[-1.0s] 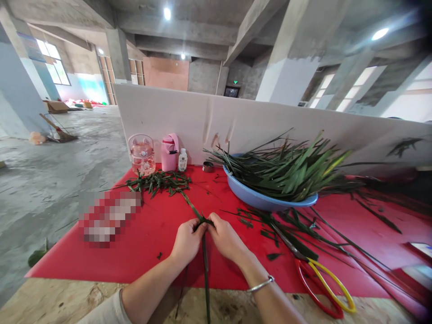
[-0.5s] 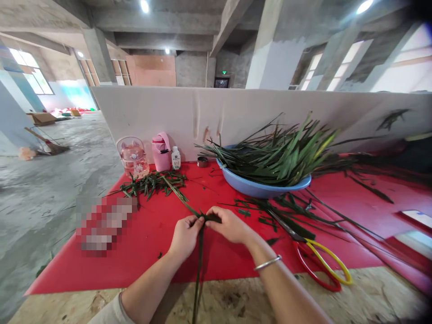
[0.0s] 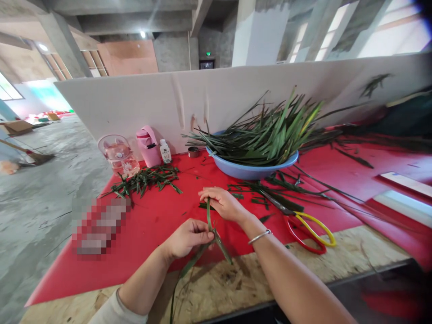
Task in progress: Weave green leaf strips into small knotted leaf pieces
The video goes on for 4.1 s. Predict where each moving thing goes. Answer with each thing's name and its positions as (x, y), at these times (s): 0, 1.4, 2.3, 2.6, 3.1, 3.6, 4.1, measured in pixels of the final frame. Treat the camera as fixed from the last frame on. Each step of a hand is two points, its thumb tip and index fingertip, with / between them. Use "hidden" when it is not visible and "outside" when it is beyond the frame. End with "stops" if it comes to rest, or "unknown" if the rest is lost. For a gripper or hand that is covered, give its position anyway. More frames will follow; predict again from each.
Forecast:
knotted green leaf strip: (211, 231) (188, 204) stops
right hand: (208, 200)/(200, 200) (193, 204)/(189, 202) (192, 200)/(193, 207) (193, 199)/(200, 209) (190, 206)/(189, 211) (196, 206)/(188, 202) (195, 206)/(191, 204)

